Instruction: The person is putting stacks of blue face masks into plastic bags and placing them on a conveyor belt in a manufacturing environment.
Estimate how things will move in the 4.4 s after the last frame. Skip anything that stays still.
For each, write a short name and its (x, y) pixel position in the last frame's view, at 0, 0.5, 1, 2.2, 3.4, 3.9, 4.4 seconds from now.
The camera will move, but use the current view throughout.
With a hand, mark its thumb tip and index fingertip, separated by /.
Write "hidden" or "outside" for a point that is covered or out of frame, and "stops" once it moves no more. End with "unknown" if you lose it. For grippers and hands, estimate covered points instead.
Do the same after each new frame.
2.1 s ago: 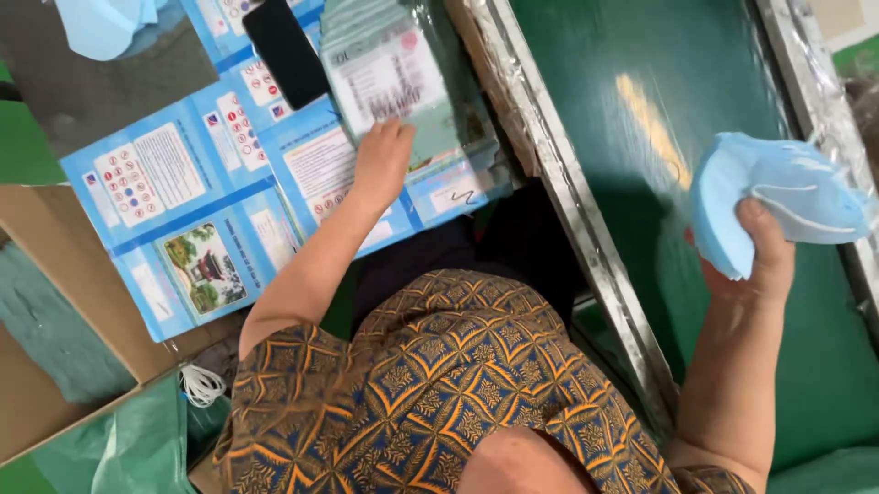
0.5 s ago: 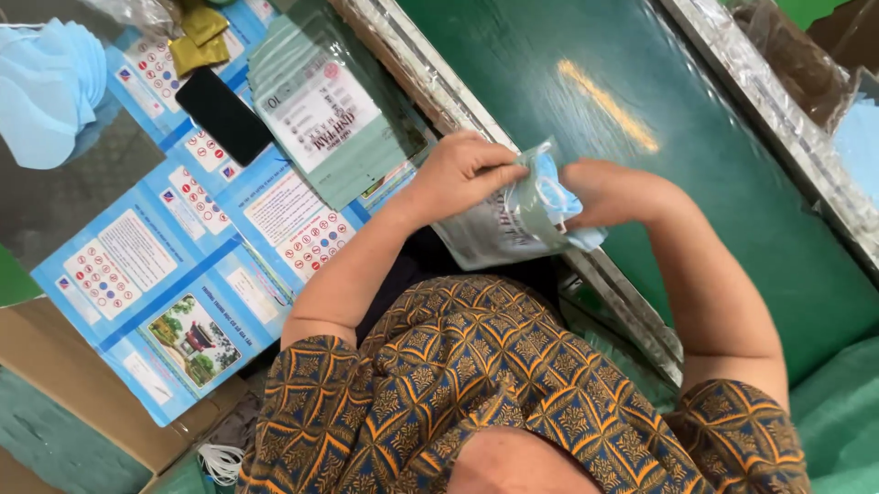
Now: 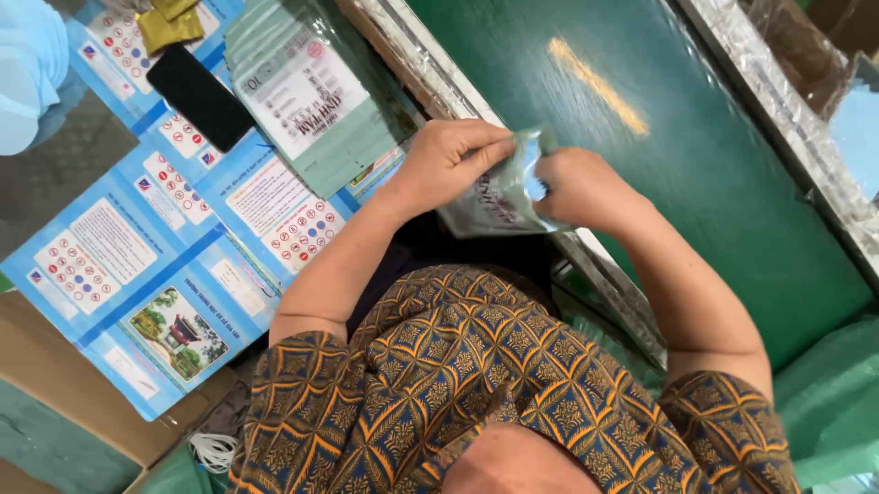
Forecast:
stack of blue face masks: (522, 189) (502, 187) (477, 185) (434, 154) hidden hidden hidden
printed plastic bag: (494, 195) (515, 194) (485, 158) (433, 131) hidden hidden hidden
stack of blue face masks: hidden hidden hidden hidden outside outside (653, 134)
left hand: (505, 145)/(508, 135) (520, 167)/(526, 158) (470, 106)/(470, 98) (375, 98)/(372, 100) outside outside (552, 149)/(560, 40)
right hand: (538, 200)/(538, 184) (517, 208)/(528, 190) (541, 173)/(548, 152) (586, 146)/(603, 135) (746, 259)/(740, 255) (637, 208)/(658, 186) (629, 163)/(644, 145)

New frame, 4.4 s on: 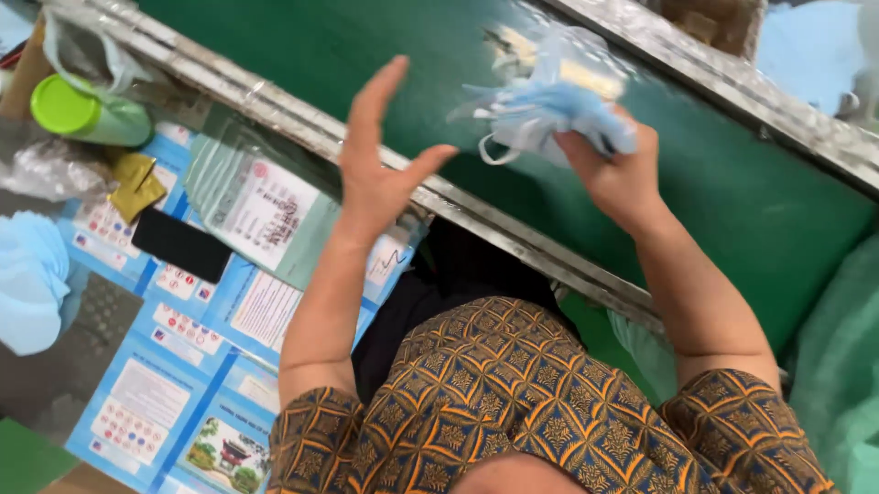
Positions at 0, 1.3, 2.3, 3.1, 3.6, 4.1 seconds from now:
stack of blue face masks: (556, 110) (735, 108) (583, 179) (608, 160) (584, 168) (574, 170)
left hand: (464, 161)/(416, 75) (530, 72)/(522, 76) (519, 159)/(526, 136) (552, 187)/(551, 175) (537, 185)/(536, 177) (424, 108)/(434, 105)
right hand: (556, 141)/(562, 119) (706, 141)/(712, 128) (597, 190)/(597, 164) (595, 196)/(594, 178) (582, 198)/(583, 176) (579, 200)/(577, 182)

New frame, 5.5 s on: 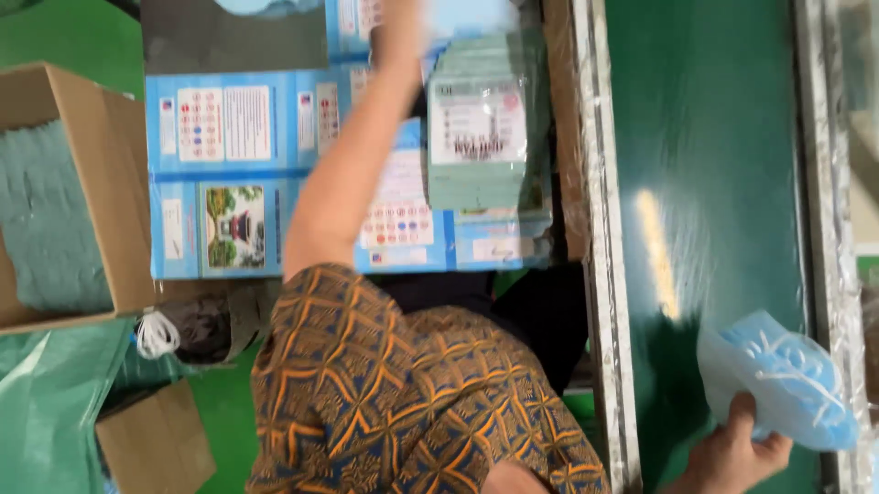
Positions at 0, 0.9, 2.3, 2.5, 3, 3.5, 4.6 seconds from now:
stack of blue face masks: (776, 377) (718, 300) (722, 363) (699, 366) (744, 321) (679, 278) hidden
printed plastic bag: (478, 137) (478, 137) (478, 137) (478, 137) (478, 137) (479, 100) (582, 270)
right hand: (738, 399)/(771, 387) (706, 327)/(757, 318) (720, 304)/(754, 279) (738, 300)/(755, 272) (717, 315)/(702, 303) (647, 275)/(658, 251) (586, 303)/(596, 290)

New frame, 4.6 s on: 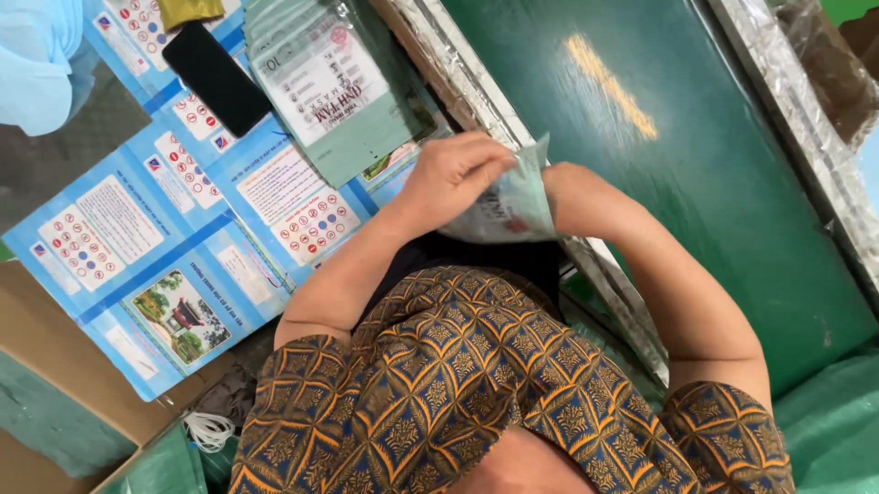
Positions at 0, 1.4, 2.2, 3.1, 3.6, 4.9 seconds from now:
printed plastic bag: (501, 199) (463, 155) hidden hidden hidden hidden
left hand: (496, 159)/(498, 154) (412, 124)/(399, 95) (411, 107)/(407, 68) (540, 96)/(546, 78) (542, 97)/(545, 85) outside
right hand: (525, 226)/(528, 208) (610, 172)/(614, 147) (869, 280)/outside (534, 202)/(536, 191) (530, 198)/(530, 189) (544, 163)/(586, 118)

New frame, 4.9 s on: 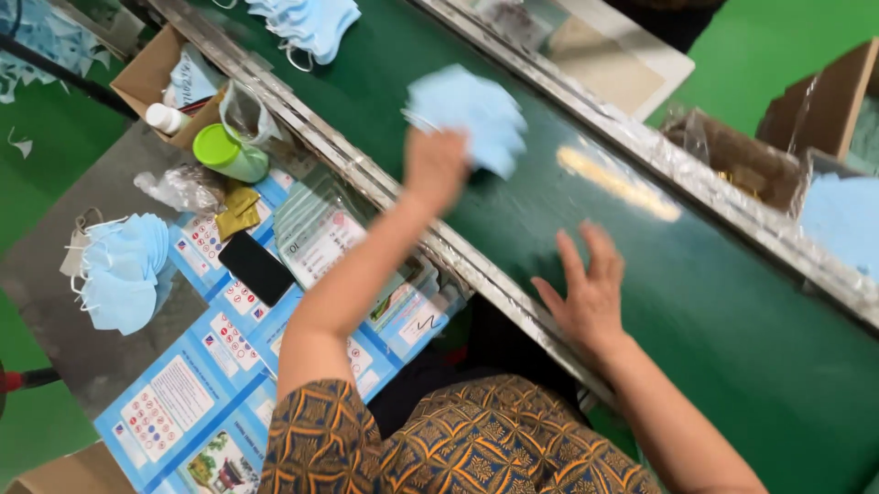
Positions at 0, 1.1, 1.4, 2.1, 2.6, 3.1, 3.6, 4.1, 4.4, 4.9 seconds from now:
stack of blue face masks: (467, 117) (569, 255) (569, 244) (578, 260) (582, 256) (574, 248) (563, 253) (618, 236) (593, 245) (563, 257)
left hand: (465, 161)/(467, 143) (536, 291)/(533, 227) (534, 274)/(526, 229) (557, 298)/(560, 246) (543, 290)/(549, 241) (524, 258)/(524, 232) (519, 246)/(519, 236) (447, 219)/(438, 203) (487, 232)/(490, 213) (467, 221)/(475, 192)
right hand: (541, 279)/(557, 240) (549, 311)/(584, 247) (550, 304)/(600, 237) (533, 306)/(618, 237) (541, 296)/(596, 233) (568, 274)/(586, 252) (574, 280)/(585, 255) (611, 266)/(613, 250) (594, 275)/(589, 256) (579, 292)/(577, 265)

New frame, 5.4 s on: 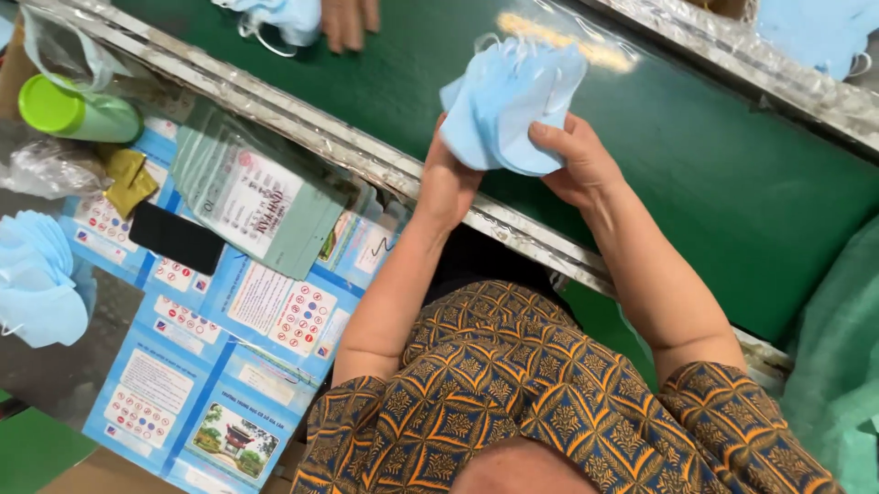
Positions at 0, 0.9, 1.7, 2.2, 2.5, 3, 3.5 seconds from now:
stack of blue face masks: (511, 107) (559, 167) (571, 90) (487, 110) (478, 112) (458, 175) (431, 224)
printed plastic bag: (261, 206) (261, 206) (224, 191) (297, 133) (317, 230) (401, 227) (390, 224)
left hand: (451, 123)/(466, 100) (479, 181)/(502, 155) (266, 220)/(264, 222) (372, 156)/(365, 168) (402, 173)/(391, 169) (407, 179)/(412, 166) (428, 190)/(420, 169)
right hand: (539, 129)/(522, 105) (533, 146)/(524, 117) (549, 112)/(557, 78) (462, 142)/(460, 119) (470, 148)/(465, 115) (489, 196)/(478, 180) (457, 183)/(458, 167)

